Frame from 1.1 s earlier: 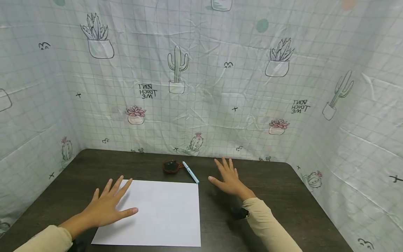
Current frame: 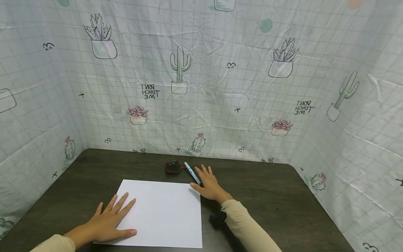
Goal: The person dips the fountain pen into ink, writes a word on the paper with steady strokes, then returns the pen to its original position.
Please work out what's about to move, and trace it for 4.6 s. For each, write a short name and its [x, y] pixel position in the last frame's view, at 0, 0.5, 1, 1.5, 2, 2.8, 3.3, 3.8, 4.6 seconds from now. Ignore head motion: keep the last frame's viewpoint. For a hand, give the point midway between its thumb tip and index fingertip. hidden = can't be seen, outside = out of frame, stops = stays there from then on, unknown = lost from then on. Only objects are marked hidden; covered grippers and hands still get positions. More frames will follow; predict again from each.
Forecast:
light blue fountain pen: [193, 173] [193, 173] [191, 171] [191, 171] [191, 171] [192, 169] [192, 169] [199, 166] [202, 168]

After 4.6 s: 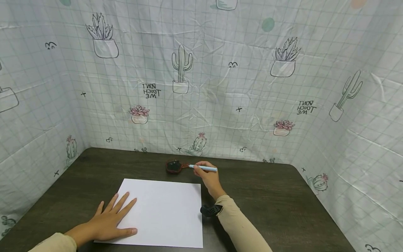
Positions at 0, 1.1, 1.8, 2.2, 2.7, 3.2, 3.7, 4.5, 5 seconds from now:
light blue fountain pen: [203, 168] [198, 166] [188, 165] [183, 166] [183, 166] [185, 166] [182, 166] [184, 165] [180, 165]
right hand: [202, 165] [196, 165] [187, 165] [185, 166] [184, 166] [187, 165] [183, 166] [185, 166] [181, 166]

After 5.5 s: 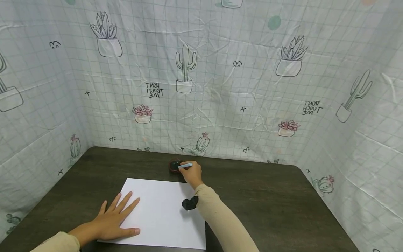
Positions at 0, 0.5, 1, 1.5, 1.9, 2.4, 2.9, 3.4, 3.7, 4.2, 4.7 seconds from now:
light blue fountain pen: [185, 166] [185, 166] [182, 172] [170, 187] [169, 189] [170, 190] [169, 191] [171, 191] [173, 191] [180, 191] [185, 191]
right hand: [187, 165] [186, 164] [178, 174] [167, 193] [167, 195] [169, 196] [169, 196] [171, 196] [174, 196] [179, 196] [185, 196]

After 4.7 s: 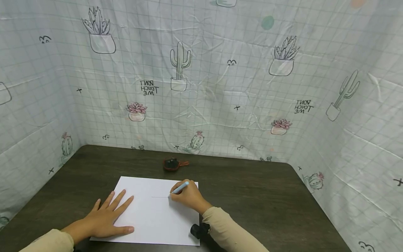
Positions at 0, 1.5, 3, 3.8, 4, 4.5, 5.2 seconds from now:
light blue fountain pen: [179, 188] [176, 185] [173, 188] [171, 196] [169, 199] [165, 203] [161, 206]
left hand: [141, 210] [156, 207] [157, 207] unknown
right hand: [179, 193] [175, 188] [173, 190] [170, 198] [169, 200] [164, 206] [159, 209]

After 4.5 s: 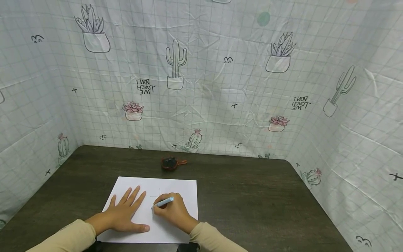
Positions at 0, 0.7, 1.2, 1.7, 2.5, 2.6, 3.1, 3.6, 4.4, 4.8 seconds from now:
light blue fountain pen: [163, 202] [160, 205] [170, 197] [174, 195] [171, 197] [171, 197] [173, 202] [176, 206] [179, 209] [181, 205]
right hand: [162, 205] [158, 209] [168, 197] [172, 197] [171, 199] [171, 200] [173, 204] [176, 208] [179, 212] [179, 207]

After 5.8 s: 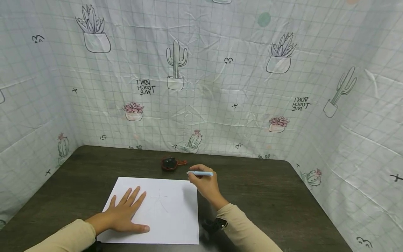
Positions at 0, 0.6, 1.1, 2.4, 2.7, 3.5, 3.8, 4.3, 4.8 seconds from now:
light blue fountain pen: [201, 174] [212, 172] [212, 173] [198, 173] [189, 172] [186, 170] stops
right hand: [196, 171] [209, 167] [213, 165] [204, 168] [196, 167] [192, 165] stops

